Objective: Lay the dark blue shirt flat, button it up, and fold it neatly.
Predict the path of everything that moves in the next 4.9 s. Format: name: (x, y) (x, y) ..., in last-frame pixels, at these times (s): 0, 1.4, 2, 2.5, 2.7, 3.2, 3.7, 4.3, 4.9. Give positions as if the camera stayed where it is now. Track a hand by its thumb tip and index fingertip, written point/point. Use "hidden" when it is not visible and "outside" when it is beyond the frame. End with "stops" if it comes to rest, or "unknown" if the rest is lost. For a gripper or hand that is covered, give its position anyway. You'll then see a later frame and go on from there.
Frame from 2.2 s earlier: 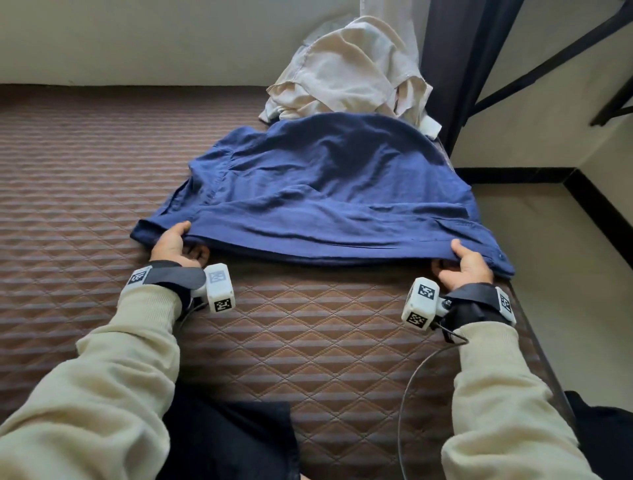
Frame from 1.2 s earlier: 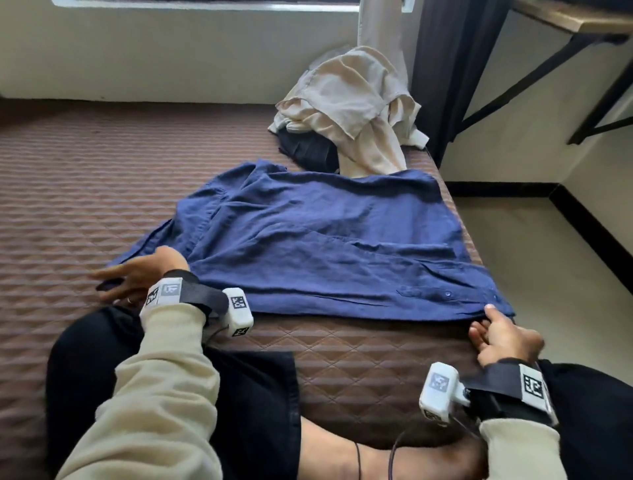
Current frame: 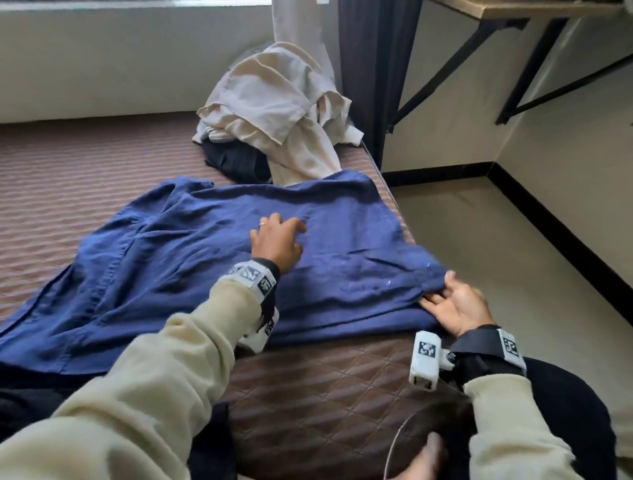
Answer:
dark blue shirt: (232, 257) (249, 267) (242, 269) (271, 255) (270, 254) (258, 259) (256, 258) (248, 268) (275, 262)
left hand: (299, 244)/(303, 229) (221, 338)/(214, 270) (205, 301)/(210, 274) (66, 271)/(62, 252) (83, 272)/(80, 265) (56, 284)/(3, 296) (20, 298)/outside (161, 211)/(161, 199) (220, 190)/(220, 190)
right hand: (433, 260)/(437, 268) (262, 321)/(251, 315) (267, 303)/(280, 262) (227, 288)/(228, 275) (230, 289)/(231, 274) (231, 288)/(231, 274) (232, 291)/(231, 273) (313, 212)/(312, 210) (344, 162)/(347, 157)

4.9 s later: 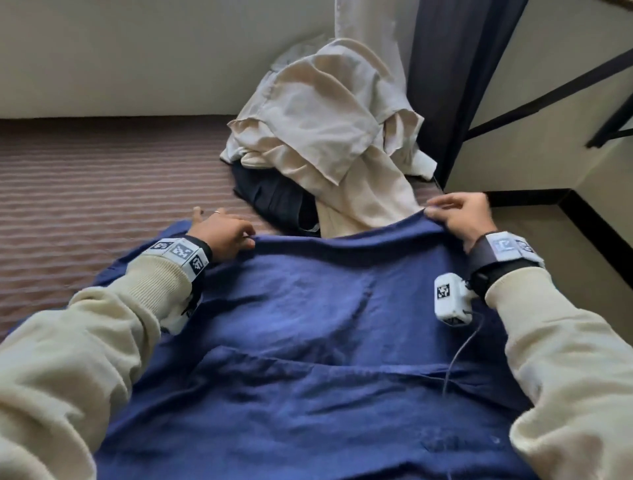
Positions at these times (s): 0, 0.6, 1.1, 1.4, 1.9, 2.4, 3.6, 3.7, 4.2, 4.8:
dark blue shirt: (316, 346) (303, 345) (311, 343) (308, 373) (261, 455) (227, 433) (229, 450) (229, 450) (229, 450) (246, 415)
left hand: (251, 240)/(251, 237) (230, 226)/(232, 213) (228, 214)/(221, 202) (215, 254)/(206, 223) (205, 441)/(214, 424) outside/(294, 438) (324, 454)/(329, 418) (327, 472)/(315, 394) (280, 450)/(262, 394) (223, 436)/(178, 389)
right hand: (422, 215)/(425, 208) (408, 236)/(399, 232) (455, 210)/(436, 204) (498, 223)/(482, 216) (568, 409)/(542, 394) (501, 446)/(508, 408) (449, 442)/(434, 407) (408, 448)/(398, 393) (392, 418)/(389, 383) (236, 327)/(230, 316)

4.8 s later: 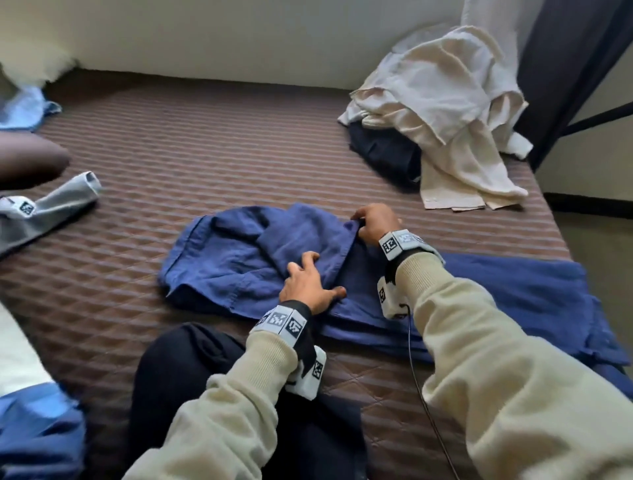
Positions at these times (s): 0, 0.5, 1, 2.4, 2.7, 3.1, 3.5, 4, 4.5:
dark blue shirt: (361, 282) (363, 282) (373, 285) (379, 296) (363, 286) (389, 287) (382, 286) (360, 284) (384, 293)
left hand: (345, 291)/(314, 260) (343, 292)/(300, 242) (334, 291)/(305, 241) (351, 300)/(383, 270) (376, 303)/(395, 285) (257, 219)/(260, 207) (270, 208)/(273, 201) (229, 213)/(234, 210) (244, 220)/(250, 210)
right hand: (355, 231)/(349, 225) (364, 203)/(351, 193) (477, 266)/(490, 201) (624, 266)/(595, 261) (584, 306)/(581, 307) (370, 287)/(377, 286) (335, 298)/(336, 290) (337, 314)/(349, 315) (361, 339)/(363, 344)

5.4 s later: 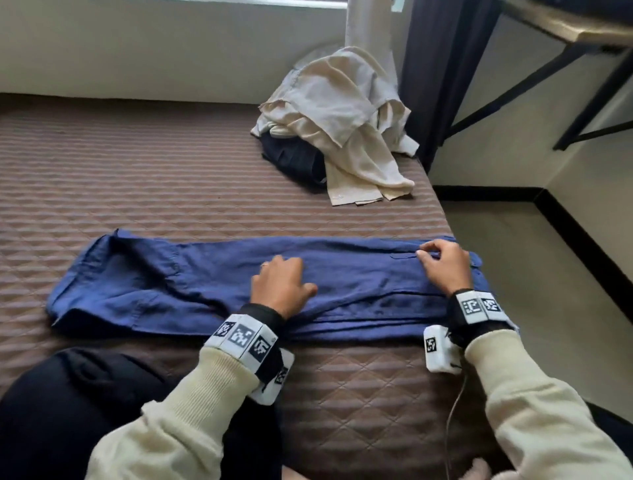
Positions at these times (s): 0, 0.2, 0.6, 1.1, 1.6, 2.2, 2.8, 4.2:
dark blue shirt: (267, 285) (266, 285) (270, 286) (275, 285) (271, 285) (275, 285) (272, 285) (249, 290)
left hand: (313, 284)/(299, 268) (346, 293)/(340, 267) (339, 297)/(336, 267) (338, 302)/(345, 270) (353, 324)/(350, 275) (350, 326)/(366, 287) (381, 328)/(389, 286) (269, 238)/(294, 253)
right hand: (417, 251)/(420, 251) (447, 265)/(466, 260) (453, 264)/(478, 266) (468, 222)/(466, 224) (467, 264)/(493, 271) (488, 267)/(494, 274) (453, 282)/(476, 291) (357, 239)/(368, 223)

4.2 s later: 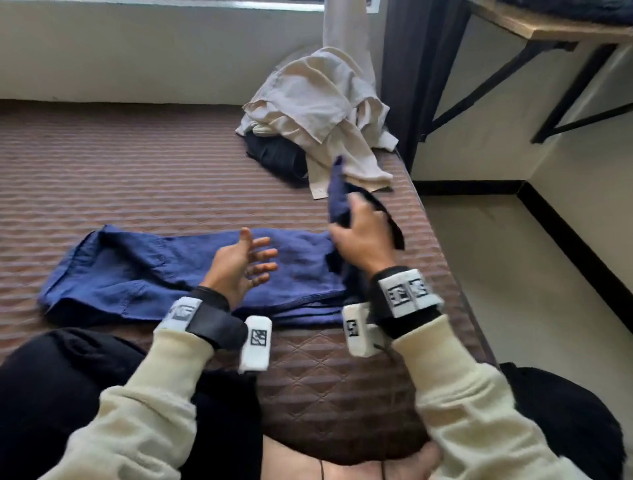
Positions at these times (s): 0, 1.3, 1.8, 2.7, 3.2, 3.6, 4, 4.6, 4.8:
dark blue shirt: (228, 275) (206, 271) (203, 271) (208, 273) (208, 272) (215, 271) (204, 273) (225, 268) (251, 264)
left hand: (247, 228)/(272, 242) (260, 248)/(255, 263) (267, 250)/(260, 256) (265, 247)/(237, 256) (283, 257)/(259, 258) (265, 246)/(263, 239) (228, 268)/(223, 262) (248, 268)/(235, 260) (278, 265)/(265, 253)
right hand: (328, 226)/(339, 210) (271, 272)/(269, 267) (283, 259)/(283, 249) (341, 240)/(344, 231) (329, 260)/(341, 265) (338, 253)/(340, 266) (308, 257)/(324, 275) (336, 249)/(334, 253) (368, 243)/(365, 249)

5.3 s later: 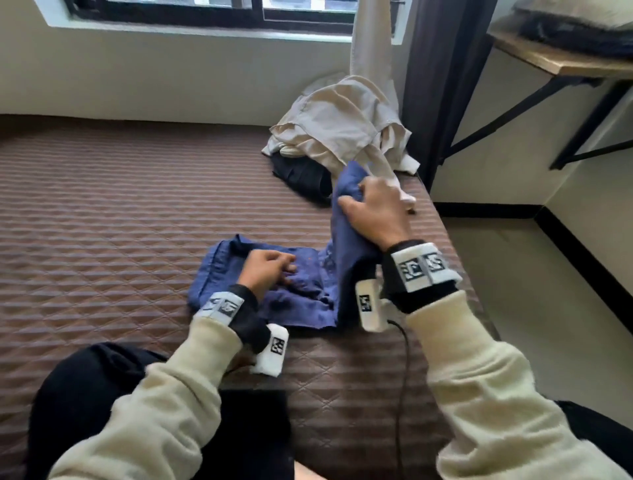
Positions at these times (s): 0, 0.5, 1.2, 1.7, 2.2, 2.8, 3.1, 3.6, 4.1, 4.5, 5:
dark blue shirt: (302, 277) (268, 274) (268, 279) (264, 277) (291, 205) (322, 272) stops
left hand: (288, 256)/(296, 261) (232, 273)/(230, 265) (266, 302)/(256, 256) (269, 277)/(259, 262) (235, 190)/(284, 203) (290, 276)/(272, 277) (285, 280)/(279, 288) (280, 287)/(279, 294) (282, 278)/(282, 280) (274, 299)/(263, 304) (273, 232)/(270, 257)
right hand: (342, 195)/(354, 200) (295, 274)/(303, 253) (283, 291)/(296, 251) (287, 271)/(309, 279) (304, 216)/(296, 187) (361, 285)/(363, 276) (369, 286)/(375, 293) (378, 280)/(376, 296) (376, 276)/(377, 287) (381, 284)/(384, 295) (388, 236)/(388, 252)

